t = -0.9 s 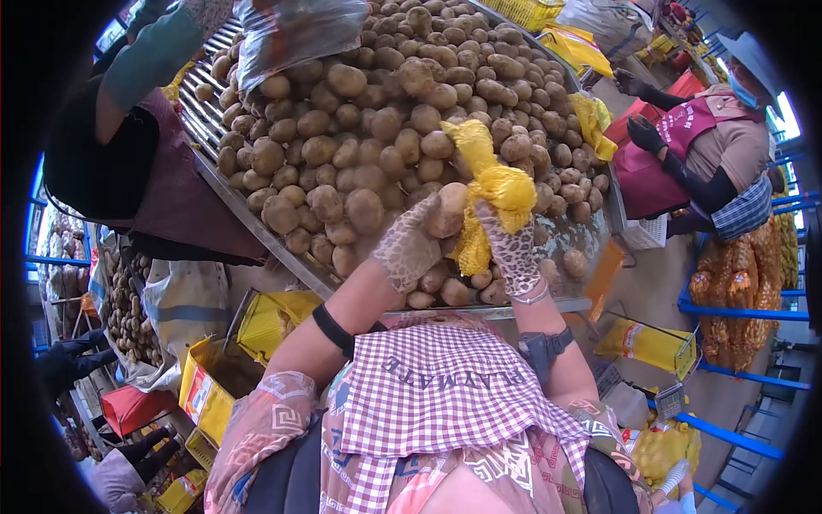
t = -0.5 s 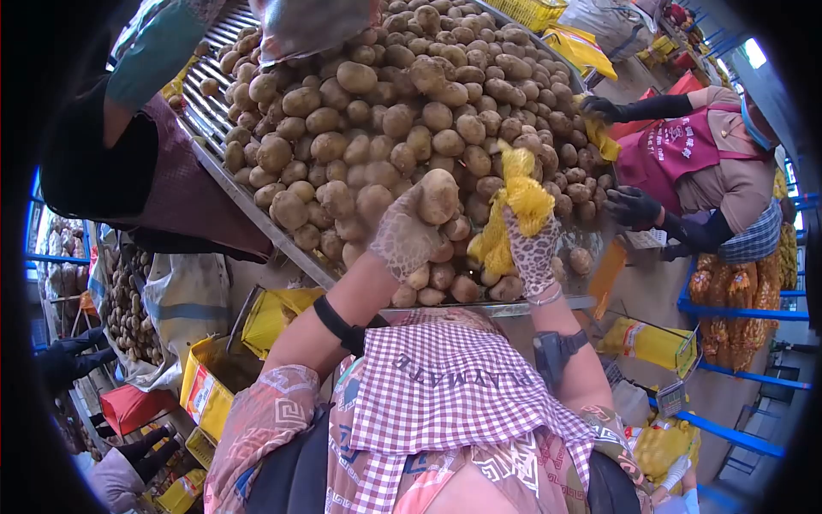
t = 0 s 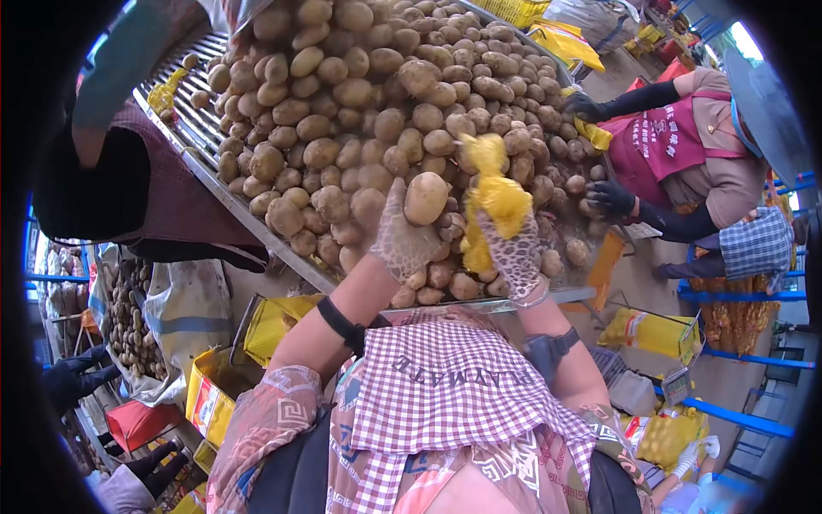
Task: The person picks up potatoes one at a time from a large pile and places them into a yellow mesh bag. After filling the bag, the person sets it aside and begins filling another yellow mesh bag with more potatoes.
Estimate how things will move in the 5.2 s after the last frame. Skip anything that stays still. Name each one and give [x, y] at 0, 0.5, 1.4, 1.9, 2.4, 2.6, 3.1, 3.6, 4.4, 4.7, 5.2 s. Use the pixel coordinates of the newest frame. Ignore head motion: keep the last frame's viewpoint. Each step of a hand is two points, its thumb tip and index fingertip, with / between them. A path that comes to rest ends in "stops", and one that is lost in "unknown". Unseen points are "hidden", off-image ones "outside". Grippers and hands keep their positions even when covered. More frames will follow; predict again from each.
yellow mesh bag: [495, 203] [391, 243] [511, 240] [423, 201] [456, 208] [472, 223] [461, 233] [532, 235] [595, 307] [607, 301] [618, 300]
large oval potato: [425, 198] [405, 219] hidden hidden hidden hidden hidden hidden hidden hidden hidden
round potato: hidden hidden [328, 165] [377, 191] [431, 221] [404, 201] [387, 243] [278, 332] hidden hidden hidden
left hand: [404, 181]/[440, 187] [377, 215]/[408, 211] [349, 178]/[325, 147] [425, 195]/[442, 186] [420, 194]/[441, 198] [366, 174]/[419, 186] [365, 204]/[409, 217] [255, 320]/[272, 314] [528, 240]/[531, 211] [551, 231]/[560, 212] [563, 201]/[567, 188]
right hand: [477, 216]/[494, 195] [431, 260]/[428, 233] [508, 247]/[523, 230] [440, 237]/[444, 193] [446, 227]/[457, 196] [467, 223]/[476, 207] [444, 238]/[452, 217] [549, 223]/[541, 223] [606, 303]/[603, 301] [620, 296]/[615, 295] [630, 298]/[625, 300]

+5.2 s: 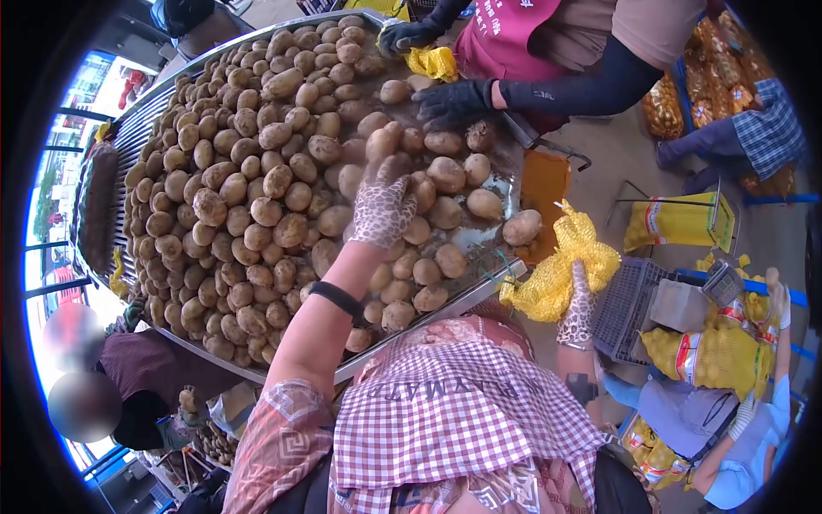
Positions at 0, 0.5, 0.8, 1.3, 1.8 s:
yellow mesh bag: [565, 266] [570, 277] [560, 265] [540, 247] [431, 251]
brown potato: hidden hidden hidden [432, 234] [421, 282]
left hand: [409, 193]/[408, 171] [392, 250]/[384, 232] [414, 210]/[399, 180] [440, 245]/[430, 214] [414, 250]/[448, 242]
right hand: [578, 261]/[583, 255] [584, 270]/[586, 265] [570, 256]/[576, 246] [542, 244]/[552, 230] [448, 278]/[445, 240]

